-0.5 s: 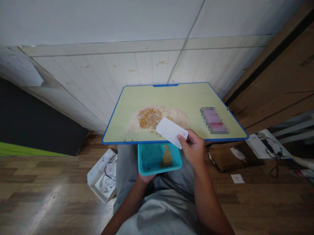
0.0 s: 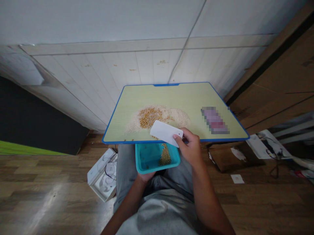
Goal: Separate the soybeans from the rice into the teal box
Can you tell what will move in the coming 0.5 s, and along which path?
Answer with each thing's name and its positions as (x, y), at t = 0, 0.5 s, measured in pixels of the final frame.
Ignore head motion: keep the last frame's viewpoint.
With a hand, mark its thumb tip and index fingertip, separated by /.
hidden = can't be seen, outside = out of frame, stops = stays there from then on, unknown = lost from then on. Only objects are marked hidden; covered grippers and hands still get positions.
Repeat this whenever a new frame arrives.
white plastic card: (166, 133) (158, 131)
right hand: (174, 136)/(174, 139) (165, 132)/(166, 135)

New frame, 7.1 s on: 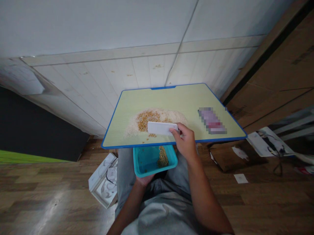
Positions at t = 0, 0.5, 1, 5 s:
white plastic card: (163, 129) (158, 131) (147, 135) (158, 136)
right hand: (170, 129)/(172, 134) (166, 130)/(169, 136) (155, 134)/(152, 136) (165, 135)/(168, 141)

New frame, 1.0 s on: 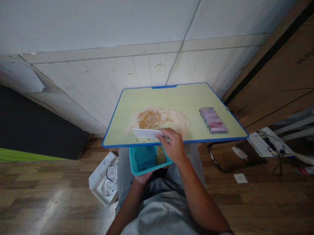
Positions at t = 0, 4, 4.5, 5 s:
white plastic card: (148, 134) (159, 135) stops
right hand: (156, 134)/(153, 136) (167, 134)/(169, 140) stops

